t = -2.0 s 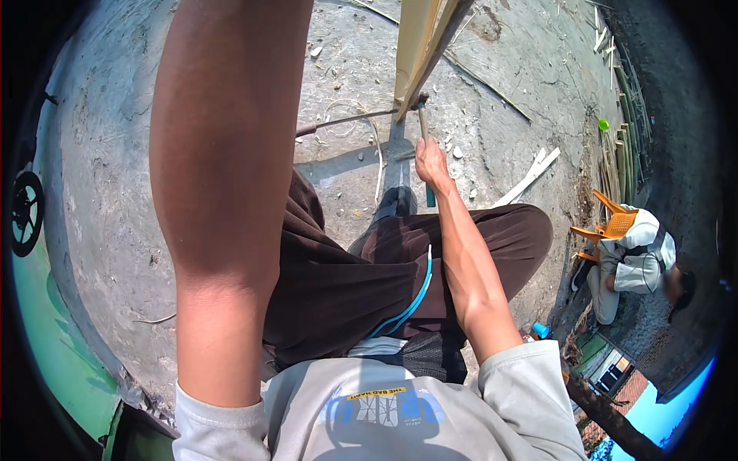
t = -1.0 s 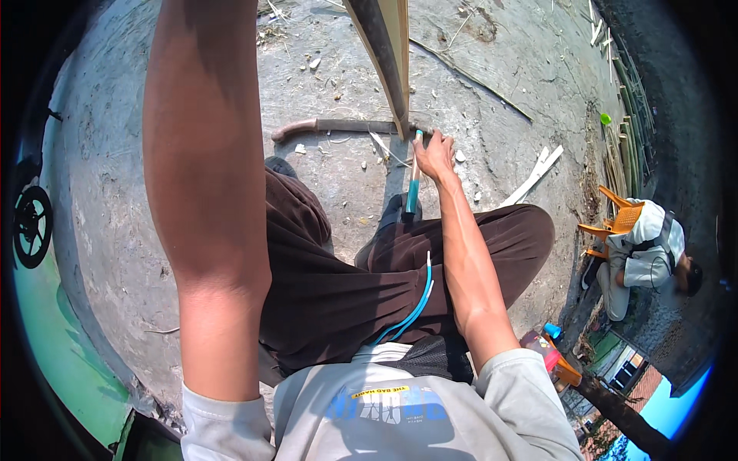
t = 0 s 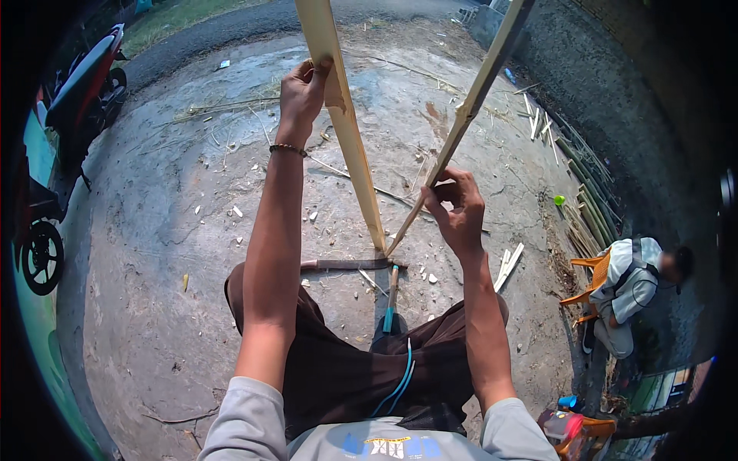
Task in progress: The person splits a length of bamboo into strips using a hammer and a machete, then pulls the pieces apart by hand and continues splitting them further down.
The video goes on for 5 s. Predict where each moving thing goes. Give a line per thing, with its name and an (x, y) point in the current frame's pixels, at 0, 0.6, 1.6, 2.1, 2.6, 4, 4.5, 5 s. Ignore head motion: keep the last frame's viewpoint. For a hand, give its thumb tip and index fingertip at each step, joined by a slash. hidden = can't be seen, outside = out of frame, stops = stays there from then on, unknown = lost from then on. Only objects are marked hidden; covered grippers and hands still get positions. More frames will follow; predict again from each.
hammer with teal grip: (392, 297) (392, 297) (392, 297) (392, 297) (402, 297) (407, 245) (404, 264) (468, 154)
wide split bamboo length: (339, 104) (350, 114) (365, 114) (410, 126) (371, 128) (367, 175) (365, 175) (383, 114)
narrow bamboo strip: (461, 121) (608, 223) (517, 256) (448, 263) stops
left hand: (327, 55)/(329, 60) (339, 52)/(330, 60) (354, 59)/(347, 54) (420, 66)/(405, 69) (354, 55)/(343, 64) (344, 61)/(334, 71) (328, 60)/(320, 66) (375, 72)/(366, 63)
right hand: (427, 188)/(440, 169) (577, 245)/(583, 245) (502, 299)/(510, 304) (474, 213)/(472, 217) (390, 295)/(405, 288) (412, 233)/(409, 247) (404, 248)/(398, 261) (429, 165)/(442, 173)

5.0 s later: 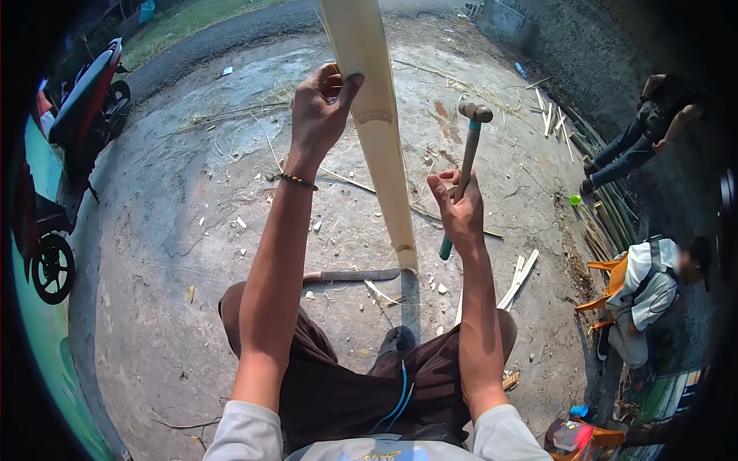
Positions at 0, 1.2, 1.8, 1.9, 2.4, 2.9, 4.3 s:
hammer with teal grip: (465, 173) (435, 182) (502, 186) (512, 196) (508, 231) (502, 219) (528, 257)
machete with wooden handle: (346, 275) (346, 275) (356, 260) (337, 226) (263, 212) (265, 174) (587, 43)
wide split bamboo length: (376, 121) (458, 159) (479, 157) (482, 155) (487, 165) (471, 152) (499, 157)
left hand: (364, 75)/(355, 66) (319, 253)/(317, 240) (308, 257)/(307, 251) (294, 217)/(295, 211) (233, 218)/(226, 214) (262, 160)/(250, 161) (485, 70)/(372, 95)
right hand: (431, 176)/(447, 183) (458, 169)/(476, 177) (468, 171)/(482, 174) (472, 173)/(485, 175) (482, 180)/(488, 173) (466, 179)/(475, 181) (491, 178)/(490, 185)

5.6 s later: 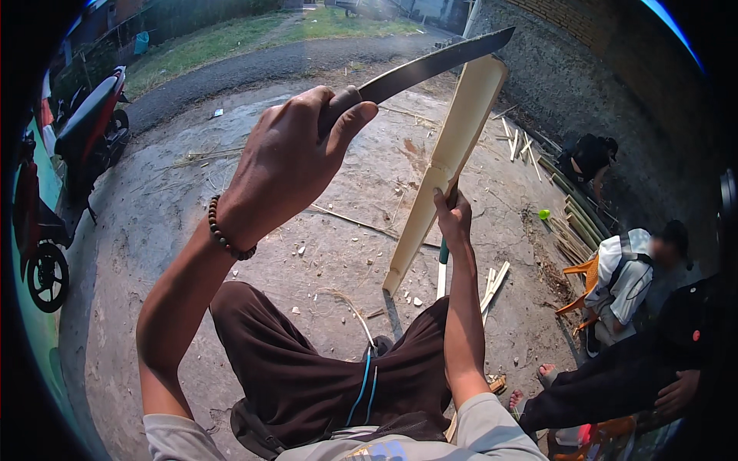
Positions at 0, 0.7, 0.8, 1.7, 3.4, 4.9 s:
machete with wooden handle: (398, 81) (480, 99) (469, 101) (474, 107) (501, 137) (494, 115)
wide split bamboo length: (442, 173) (475, 106) (466, 108) (472, 115) (496, 137) (487, 139)
left hand: (373, 105)/(328, 123) (466, 180)/(439, 168) (460, 179)/(432, 171) (459, 174)/(439, 169) (496, 153)/(501, 186) (483, 122)/(490, 158)
right hand: (435, 187)/(439, 196) (459, 170)/(449, 170) (446, 170)/(436, 170) (444, 180)/(440, 180) (458, 193)/(450, 191) (453, 189)/(449, 193)

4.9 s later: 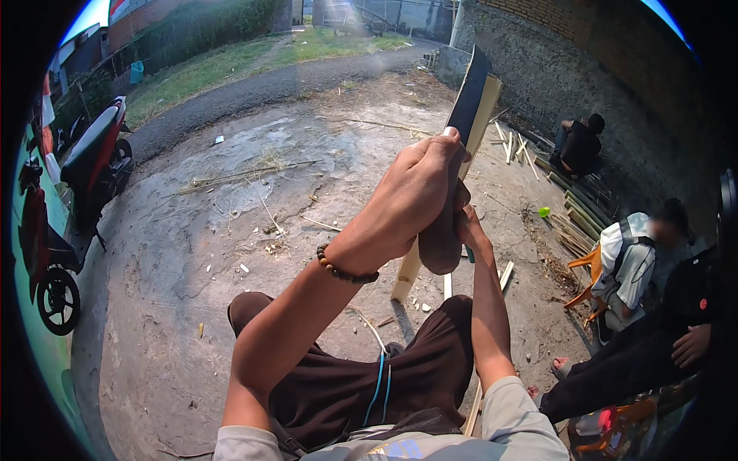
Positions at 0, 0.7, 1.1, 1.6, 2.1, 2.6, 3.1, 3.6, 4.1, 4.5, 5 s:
hammer with teal grip: hidden (465, 249) (461, 248) (449, 230) (557, 74) (570, 61) (549, 73) (535, 71) (538, 148) (552, 85) (544, 43)
machete with wooden handle: (461, 121) (447, 115) (440, 118) (426, 101) (424, 84) (444, 86) (419, 69) (374, 65) (435, 139) (428, 170) (397, 137)
wide split bamboo length: (473, 144) (465, 141) (458, 146) (434, 184) (428, 173) (435, 185) (434, 171) (419, 99) (436, 121) (436, 144) (419, 114)
left hand: (451, 129)/(464, 160) (438, 126)/(455, 155) (438, 131)/(447, 159) (436, 105)/(404, 131) (437, 96)/(398, 120) (467, 94)/(415, 124) (430, 74)/(387, 91) (367, 67)/(344, 79) (414, 177)/(392, 151) (404, 232)/(381, 197) (381, 180)/(358, 165)
right hand: (445, 195)/(442, 199) (442, 194)/(440, 201) (438, 195)/(437, 201) (437, 194)/(441, 207) (542, 65)/(539, 59) (545, 31)/(539, 33) (543, 53)/(534, 57) (535, 40)/(527, 46) (535, 146)/(531, 158) (547, 82)/(542, 92) (532, 44)/(530, 49)

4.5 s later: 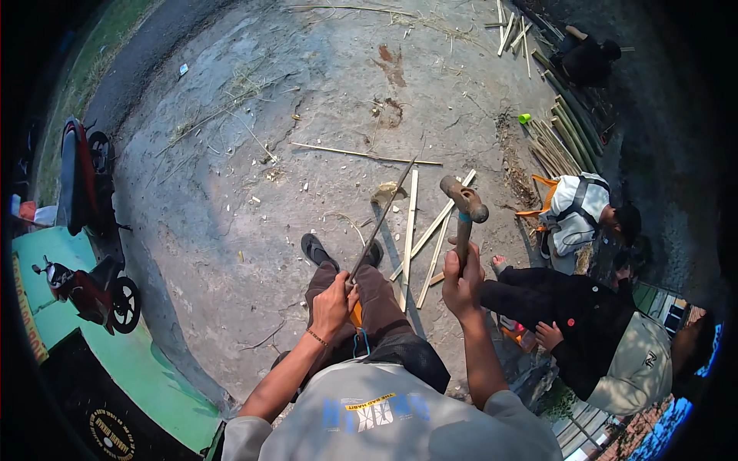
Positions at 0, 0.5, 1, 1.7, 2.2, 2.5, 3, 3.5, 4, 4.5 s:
hammer with teal grip: (464, 236) (476, 217) (467, 223) (429, 228) (432, 239) (437, 168) (389, 162) (372, 201) (449, 282) (509, 281)
machete with wooden handle: (375, 230) (354, 220) (362, 232) (372, 241) (371, 234) (372, 234) (365, 240) (363, 242) (343, 241) (355, 233)
wide split bamboo length: (386, 196) (373, 184) (375, 200) (380, 209) (372, 209) (375, 207) (366, 204) (377, 206) (379, 206) (383, 207)
left hand: (357, 288)/(347, 272) (346, 271)/(334, 259) (350, 283)/(338, 271) (355, 287)/(344, 278) (356, 284)/(343, 278) (357, 284)/(345, 276) (357, 281)/(343, 275) (350, 290)/(340, 276) (327, 297)/(320, 284) (338, 295)/(329, 282)
right hand: (448, 251)/(451, 238) (450, 234)/(454, 224) (444, 242)/(448, 232) (426, 232)/(431, 229) (426, 235)/(431, 236) (416, 178)/(417, 178) (399, 177)/(394, 170) (377, 225)/(387, 224) (441, 278)/(436, 280) (477, 308)/(478, 276)

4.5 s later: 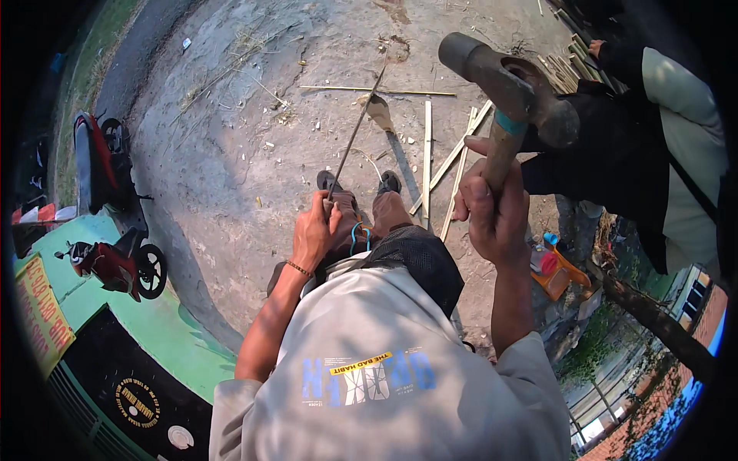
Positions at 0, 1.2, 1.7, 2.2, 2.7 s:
hammer with teal grip: (505, 144) (424, 115) (410, 97) (424, 104) (442, 145)
machete with wooden handle: (351, 141) (356, 143) (354, 134) (367, 126) (358, 95)
wide split bamboo length: (377, 112) (381, 109) (390, 102) (401, 101) hidden
left hand: (337, 207)/(327, 194) (346, 196)/(335, 184) (343, 187)/(332, 172) (348, 178)/(340, 167) (325, 138)/(323, 128)
right hand: (470, 177)/(468, 143) (417, 142)/(423, 136) (418, 126)/(426, 124) (424, 125)/(433, 122) (437, 178)/(440, 185)

